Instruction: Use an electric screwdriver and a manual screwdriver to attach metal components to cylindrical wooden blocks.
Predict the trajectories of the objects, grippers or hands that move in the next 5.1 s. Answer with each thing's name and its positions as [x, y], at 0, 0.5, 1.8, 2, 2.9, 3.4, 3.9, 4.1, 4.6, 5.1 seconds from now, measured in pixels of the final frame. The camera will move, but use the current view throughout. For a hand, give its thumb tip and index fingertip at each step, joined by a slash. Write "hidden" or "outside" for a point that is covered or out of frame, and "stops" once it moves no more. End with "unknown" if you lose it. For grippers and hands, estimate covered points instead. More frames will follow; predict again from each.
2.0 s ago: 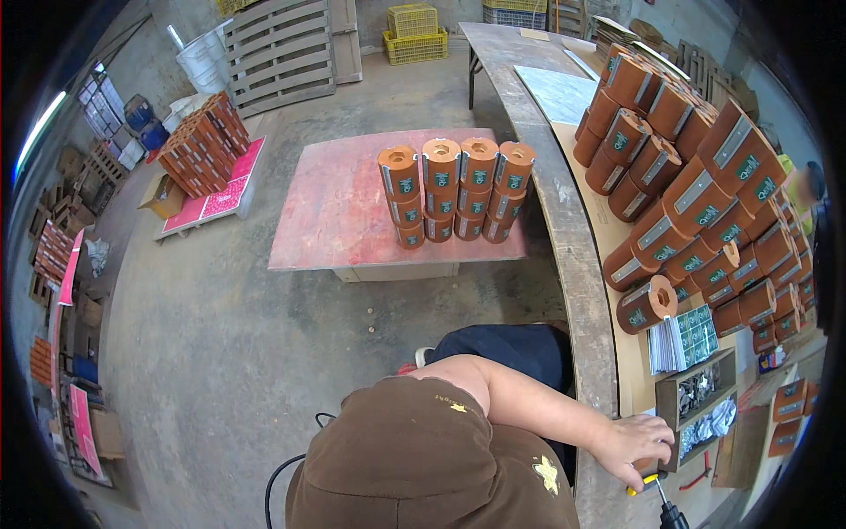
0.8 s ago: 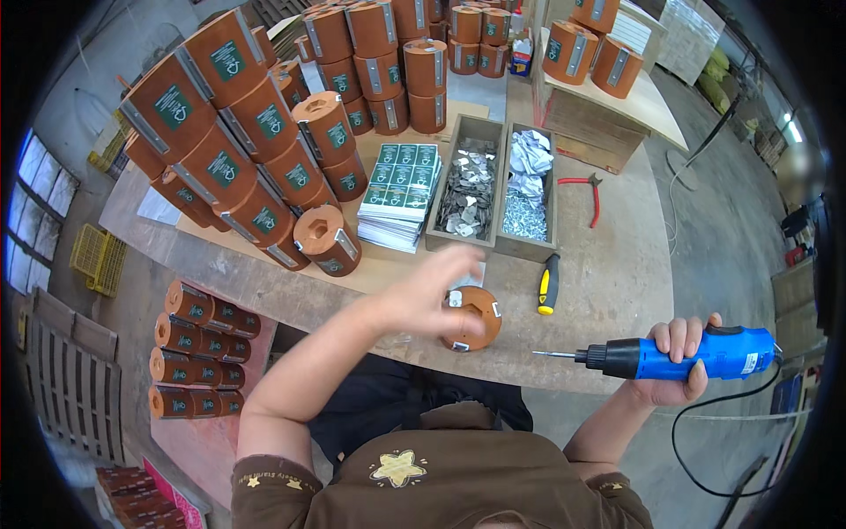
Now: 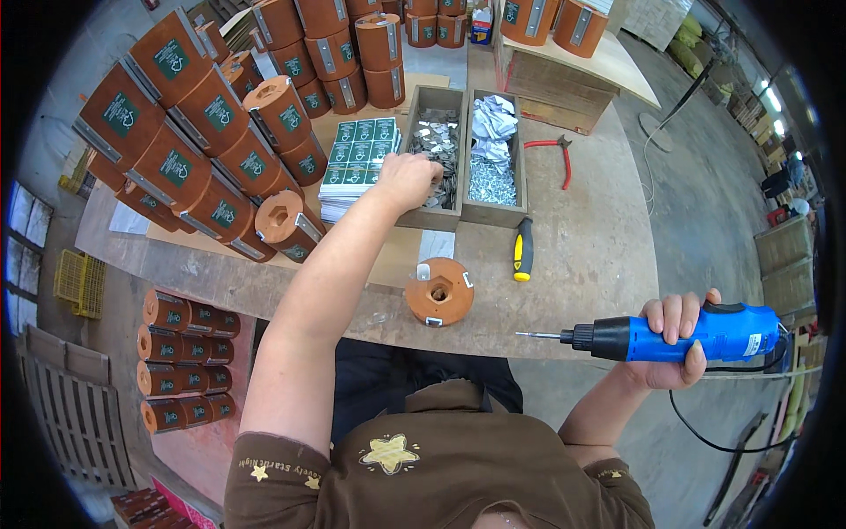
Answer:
blue electric screwdriver: [674, 335] [682, 363] [629, 354] [615, 339] [548, 321] [533, 322] [536, 312] [548, 274] [546, 262] [543, 265]
small silver metal plate: hidden [439, 164] [439, 316] stops
left hand: [428, 192]/[431, 179] [428, 175]/[439, 164] [431, 330]/[436, 307] [433, 327]/[436, 304] [438, 328]/[439, 304] [437, 329]/[439, 304] [443, 330]/[438, 303] [448, 325]/[440, 304] stops
right hand: [696, 354]/[718, 287] [705, 383]/[734, 314] [663, 379]/[692, 281] [636, 362]/[670, 257] [487, 331]/[540, 211] [476, 336]/[529, 215] [460, 324]/[507, 209] [445, 298]/[484, 197] [427, 297]/[463, 207] [428, 302]/[459, 218]

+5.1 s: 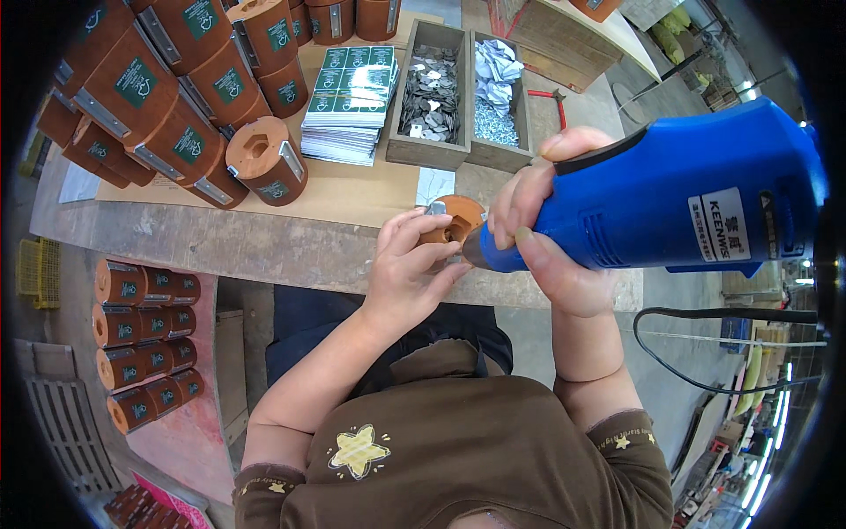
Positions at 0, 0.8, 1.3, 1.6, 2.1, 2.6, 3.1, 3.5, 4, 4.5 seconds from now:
blue electric screwdriver: [650, 201] [668, 231] [659, 230] [652, 227] [654, 222] [655, 201] [679, 249] [680, 253] [685, 263] [693, 270]
left hand: [459, 270]/[453, 249] [454, 277]/[449, 252] [453, 277]/[448, 245] [452, 277]/[449, 246] [453, 277]/[450, 248] [452, 274]/[450, 247] [448, 268]/[449, 247] [443, 269]/[446, 250] [436, 280]/[449, 246] [433, 108]/[429, 97]
right hand: [506, 236]/[548, 140] [651, 244]/[666, 156] [602, 244]/[631, 146] [571, 244]/[607, 145] [531, 244]/[580, 155] [522, 240]/[560, 141] [659, 258]/[685, 173] [657, 261]/[684, 182] [671, 272]/[697, 199] [688, 278]/[709, 214]

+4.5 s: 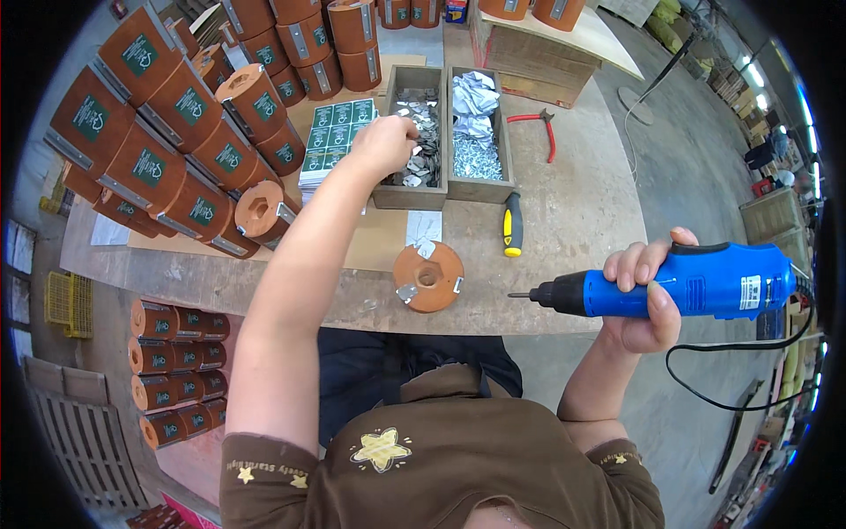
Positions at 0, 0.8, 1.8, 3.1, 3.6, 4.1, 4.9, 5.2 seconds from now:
brown cylindrical wooden block: [427, 276] [427, 276] [428, 274] [450, 267] stops
small silver metal plate: [407, 292] hidden hidden [426, 254] stops
small silver metal plate: hidden [427, 241] [449, 289] [454, 295] stops
left hand: [414, 152]/[411, 142] [440, 232]/[447, 222] [439, 312]/[445, 290] [439, 304]/[442, 294] [453, 302]/[453, 291] [448, 307]/[450, 284] [453, 303]/[447, 288] [452, 302]/[443, 280]
right hand: [660, 296]/[684, 219] [663, 297]/[685, 227] [652, 301]/[673, 231] [654, 300]/[675, 234] [651, 294]/[669, 229] unknown

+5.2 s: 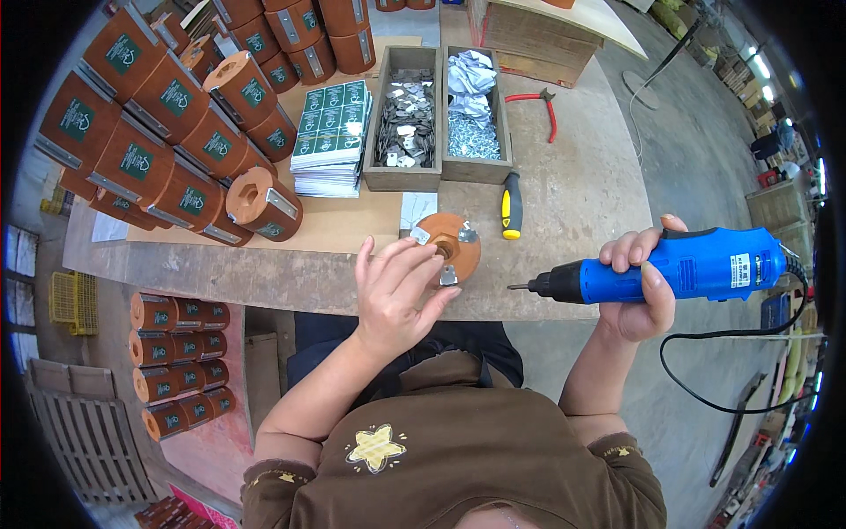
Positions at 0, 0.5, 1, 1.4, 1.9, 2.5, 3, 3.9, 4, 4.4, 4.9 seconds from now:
blue electric screwdriver: [661, 270] [678, 283] [681, 287] [686, 302] [662, 337] [672, 360] [550, 140] [500, 111] [498, 108] [516, 116] [544, 131]
small silver screw: hidden hidden hidden [484, 223] [450, 286] [460, 297] [449, 283] [449, 280] [448, 280] [440, 300] [438, 304]
left hand: [447, 287]/[436, 264] [475, 139]/[481, 136] [472, 136]/[474, 133] [476, 222]/[479, 214] [437, 284]/[448, 282] [451, 296]/[457, 292] [442, 267]/[448, 260] [442, 269]/[447, 261] [441, 270]/[447, 262] [441, 282]/[444, 259] [447, 290]/[445, 267]
right hand: [651, 274]/[671, 207] [670, 286]/[692, 222] [683, 287]/[702, 225] [707, 315]/[736, 233] [685, 366]/[740, 243] [629, 389]/[702, 226] [443, 227]/[461, 155] [416, 224]/[421, 133] [415, 222]/[419, 131] [422, 218]/[428, 130] [432, 226]/[449, 159]

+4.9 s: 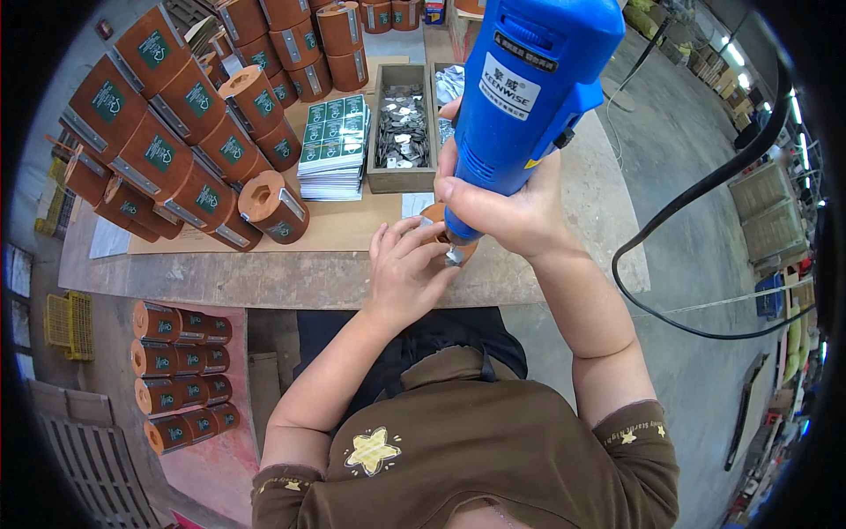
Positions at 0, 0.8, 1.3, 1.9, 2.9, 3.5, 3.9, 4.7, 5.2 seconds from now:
blue electric screwdriver: [522, 106] [534, 106] [535, 103] [514, 103] [500, 108] [600, 150] [556, 183] [528, 146] [528, 146]
yellow and black manual screwdriver: [501, 198] [501, 198] [501, 198] [501, 198] [501, 198] [501, 198] [501, 198] [501, 192] [619, 150]
left hand: [450, 274]/[446, 251] [450, 270]/[446, 252] [449, 269]/[447, 251] [450, 269]/[447, 251] [449, 271]/[445, 250] [442, 269]/[435, 206] [416, 262]/[439, 234] [436, 273]/[433, 241] [451, 272]/[440, 250]
right hand: [444, 183]/[453, 134] [452, 188]/[460, 112] [452, 189]/[459, 117] [449, 192]/[455, 124] [445, 196]/[449, 135] [586, 137]/[589, 134] [537, 186]/[559, 182] [496, 208]/[514, 187] [640, 162]/[645, 145]

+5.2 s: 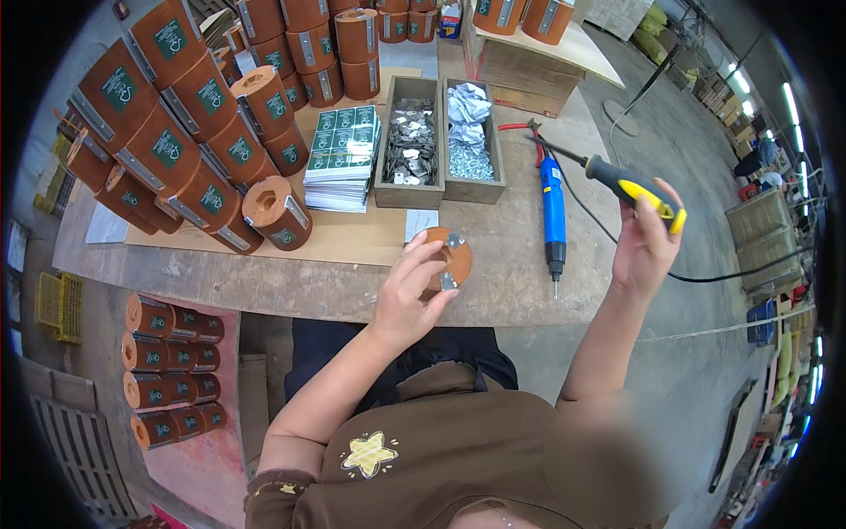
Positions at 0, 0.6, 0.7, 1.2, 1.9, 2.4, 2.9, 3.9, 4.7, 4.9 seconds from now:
yellow and black manual screwdriver: [628, 188] [545, 235] [543, 235] [530, 247] [515, 247] [498, 243] [506, 225] [529, 234] [488, 226] [507, 222]
small silver metal plate: [447, 282] [445, 284] [445, 284] [441, 283] [436, 285] [437, 285] [444, 280] [443, 279] [469, 290] [477, 287]
left hand: [451, 292]/[442, 270] [449, 291]/[443, 271] [449, 291]/[443, 271] [450, 294]/[443, 265] [390, 287]/[369, 248] [424, 298]/[415, 269] [449, 294]/[442, 270] [443, 297]/[442, 274] [437, 308]/[432, 270] [436, 305]/[433, 269]
right hand: [645, 197]/[650, 180] [544, 205]/[566, 198] [538, 209]/[562, 200] [513, 234]/[545, 218] [513, 246]/[527, 226] [508, 234]/[525, 183] [514, 200]/[538, 194] [528, 238]/[541, 231] [478, 239]/[499, 220] [490, 238]/[512, 217]

